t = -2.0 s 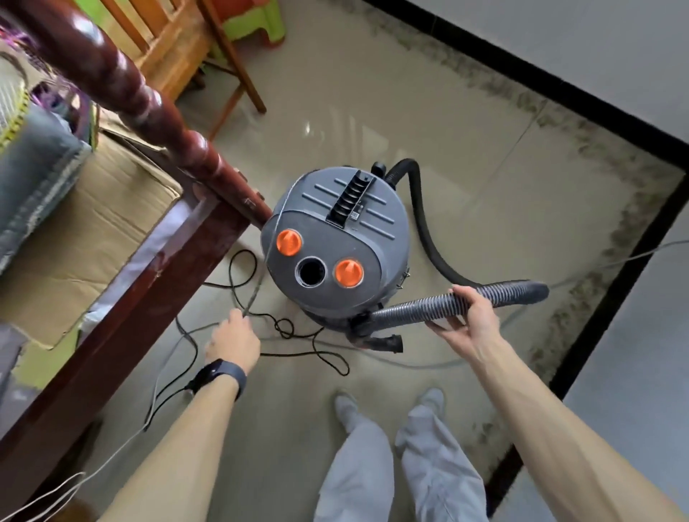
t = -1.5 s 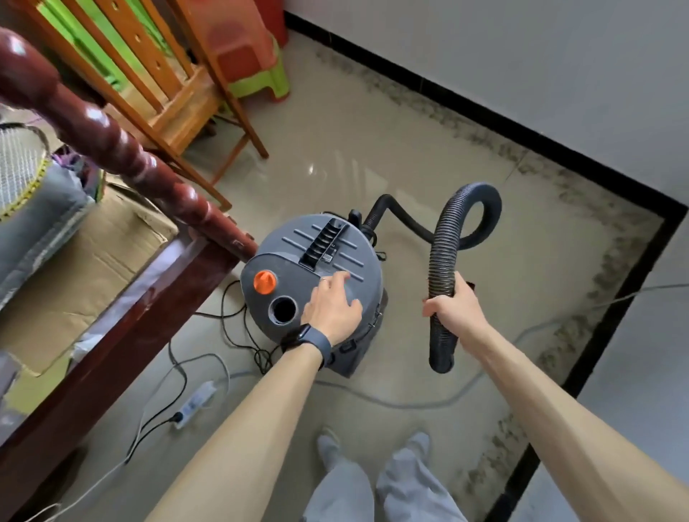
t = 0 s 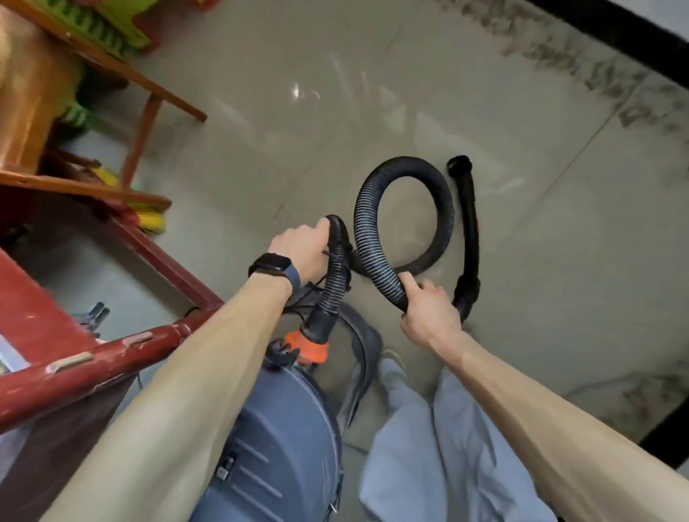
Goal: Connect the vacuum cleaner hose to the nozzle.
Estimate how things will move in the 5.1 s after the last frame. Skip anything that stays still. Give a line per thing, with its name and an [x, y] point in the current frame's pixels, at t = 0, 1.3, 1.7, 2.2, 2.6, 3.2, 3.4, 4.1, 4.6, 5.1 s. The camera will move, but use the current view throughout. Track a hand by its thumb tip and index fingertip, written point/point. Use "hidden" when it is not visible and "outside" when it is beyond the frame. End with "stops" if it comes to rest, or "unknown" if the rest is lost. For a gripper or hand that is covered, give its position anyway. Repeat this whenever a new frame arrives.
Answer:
black vacuum hose with handle and brush nozzle: [369, 221] [429, 192] [418, 127] [335, 30] outside [145, 297] [95, 301] [175, 380] [312, 385] [466, 398]
black power cord: [318, 282] [344, 195] [299, 129] [238, 97] [190, 124] [167, 204] [151, 210] [204, 227] [299, 288] [245, 263]
left hand: [321, 249]/[322, 233] [335, 193]/[335, 192] [296, 129]/[315, 148] [227, 101]/[248, 105] [155, 106]/[185, 114] [112, 224]/[153, 230] [79, 246]/[151, 257] [158, 252]/[205, 264] [260, 321]/[289, 325] [201, 286]/[238, 289]
right hand: [409, 312]/[399, 277] [324, 249]/[330, 239] [318, 274]/[323, 250] [271, 275]/[268, 239] [100, 129]/[195, 173] [287, 478]/[359, 379] [70, 401]/[201, 307] [168, 456]/[262, 400] [345, 470]/[371, 363] outside

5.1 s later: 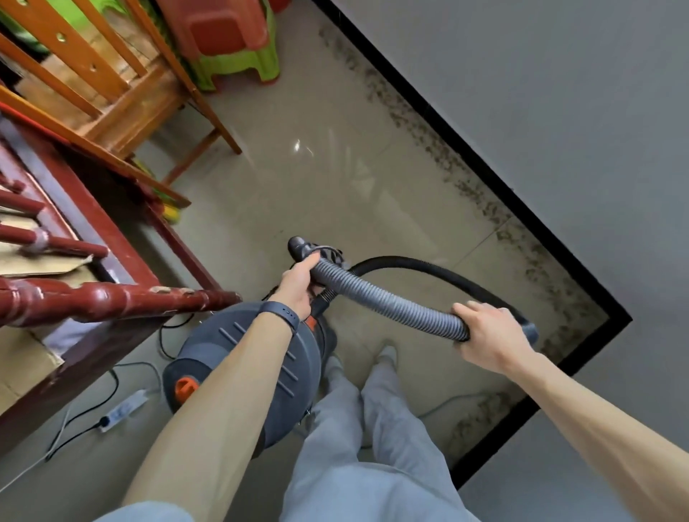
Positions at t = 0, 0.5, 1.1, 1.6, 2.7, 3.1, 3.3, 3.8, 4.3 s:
black vacuum hose with handle and brush nozzle: [404, 310] [370, 311] [367, 291] [390, 317] [423, 264] [325, 230] [294, 260] [281, 347] [275, 311]
black power cord: [325, 252] [298, 244] [346, 251] [326, 261] [202, 183] [264, 258] stops
left hand: [318, 254]/[320, 262] [294, 248]/[310, 260] [358, 256]/[356, 264] [331, 249]/[326, 260] [184, 214]/[188, 202] [247, 262]/[236, 254] [255, 295]/[248, 284] [238, 397]/[199, 381] [227, 377]/[194, 364]
right hand: [458, 339]/[458, 325] [396, 338]/[408, 321] [370, 311]/[379, 298] [398, 356]/[412, 339] [416, 271]/[420, 275] [307, 240]/[324, 227] [275, 272]/[292, 251] [265, 365]/[277, 335] [259, 323]/[278, 302]

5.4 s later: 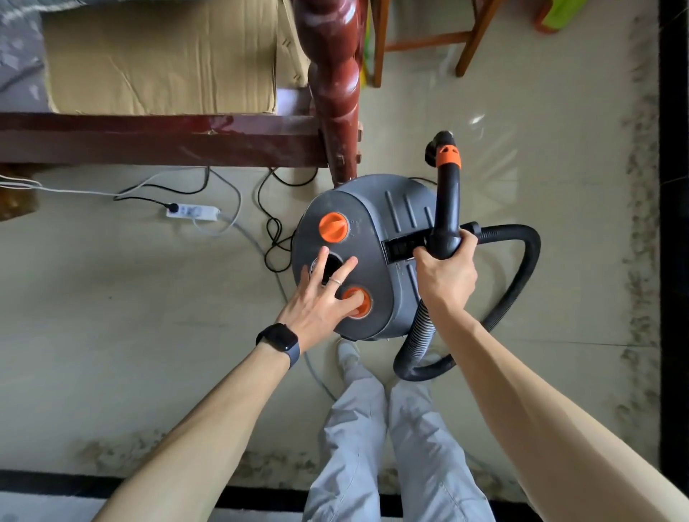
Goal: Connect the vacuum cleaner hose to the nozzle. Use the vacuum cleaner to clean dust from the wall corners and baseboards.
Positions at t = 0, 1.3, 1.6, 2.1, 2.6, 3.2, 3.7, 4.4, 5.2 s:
black vacuum hose with handle and brush nozzle: [444, 239] [441, 240] [447, 242] outside hidden hidden outside outside [611, 51]
left hand: [333, 295]/[344, 300] [310, 240]/[331, 229] [329, 242]/[339, 225] outside unknown
right hand: [423, 249]/[449, 234] [421, 250]/[447, 234] [424, 251]/[448, 236] outside unknown

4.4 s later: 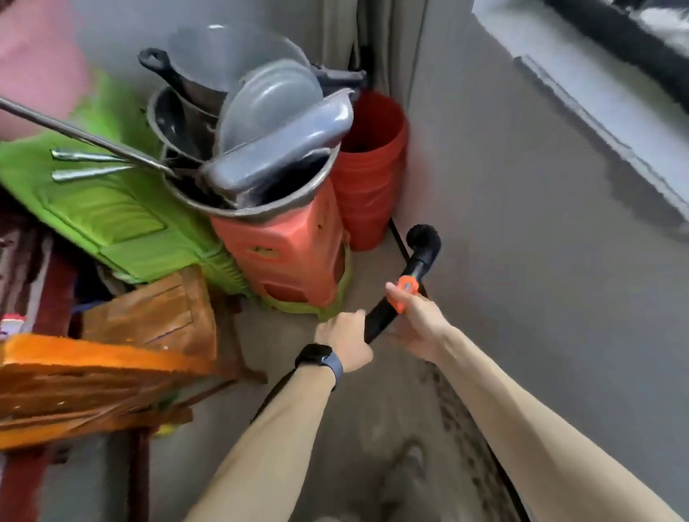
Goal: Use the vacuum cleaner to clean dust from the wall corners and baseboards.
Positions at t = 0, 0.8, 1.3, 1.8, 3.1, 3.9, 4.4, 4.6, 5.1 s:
black vacuum hose with handle and brush nozzle: [379, 320] [370, 341] [370, 336] [364, 329] [373, 312] [377, 315] [359, 326] [349, 336] [367, 334]
left hand: [360, 344]/[363, 330] [369, 354]/[369, 344] [363, 348]/[364, 345] [362, 340]/[359, 337] [374, 324]/[371, 323] [376, 330]/[376, 328] [359, 338]/[355, 337] [346, 349]/[343, 348] [364, 346]/[361, 345]
right hand: [384, 287]/[386, 294] [378, 316]/[378, 320] [374, 317]/[377, 319] [374, 305]/[374, 307] [377, 294]/[380, 294] [382, 296]/[388, 295] [366, 307]/[370, 307] [356, 319]/[362, 318] [374, 316]/[376, 317]

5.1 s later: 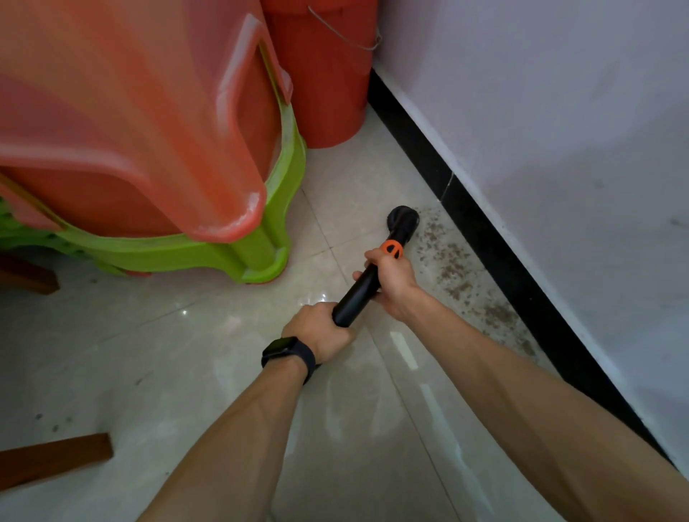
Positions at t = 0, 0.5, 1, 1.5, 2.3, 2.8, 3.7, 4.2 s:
black vacuum hose with handle and brush nozzle: [354, 299] [371, 284] [384, 282] [351, 290] [340, 375] [344, 402] [347, 356] [365, 320]
left hand: [351, 329]/[341, 328] [366, 315]/[359, 314] [378, 315]/[372, 313] [351, 321]/[344, 319] [316, 417]/[316, 398] [326, 444]/[326, 431] [351, 396]/[335, 387] [362, 364]/[362, 353]
right hand: [366, 255]/[369, 258] [382, 243]/[386, 244] [394, 243]/[400, 243] [361, 247]/[370, 246] [369, 333]/[377, 336] [380, 352]/[392, 353] [354, 295]/[366, 297] [369, 271]/[382, 272]

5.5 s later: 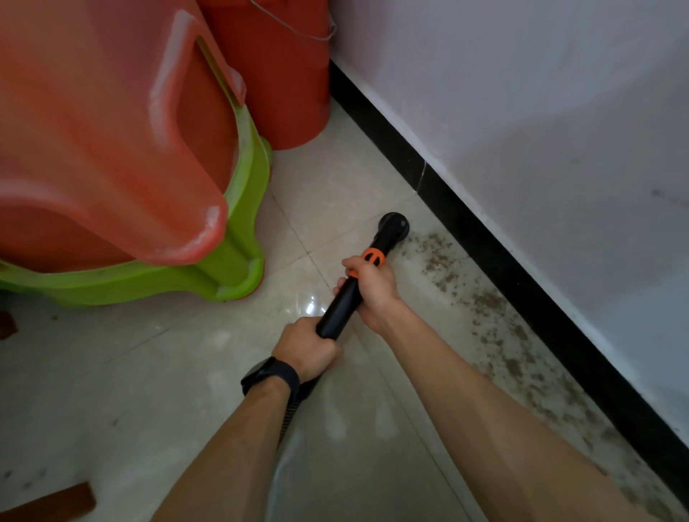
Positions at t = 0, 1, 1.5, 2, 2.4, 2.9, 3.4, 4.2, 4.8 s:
black vacuum hose with handle and brush nozzle: [338, 311] [326, 362] [347, 357] [357, 321] [380, 310] [376, 305] [326, 349] [377, 322] [389, 317]
left hand: [331, 352]/[332, 347] [321, 390]/[315, 367] [335, 387]/[331, 362] [352, 349]/[344, 324] [379, 337]/[369, 313] [376, 334]/[366, 315] [322, 379]/[316, 357] [375, 353]/[366, 332] [382, 350]/[374, 326]
right hand: [341, 266]/[355, 265] [346, 304]/[361, 306] [358, 307]/[367, 305] [364, 272]/[371, 269] [386, 260]/[394, 260] [376, 257]/[387, 254] [345, 298]/[360, 297] [384, 270]/[391, 273] [391, 271]/[403, 271]

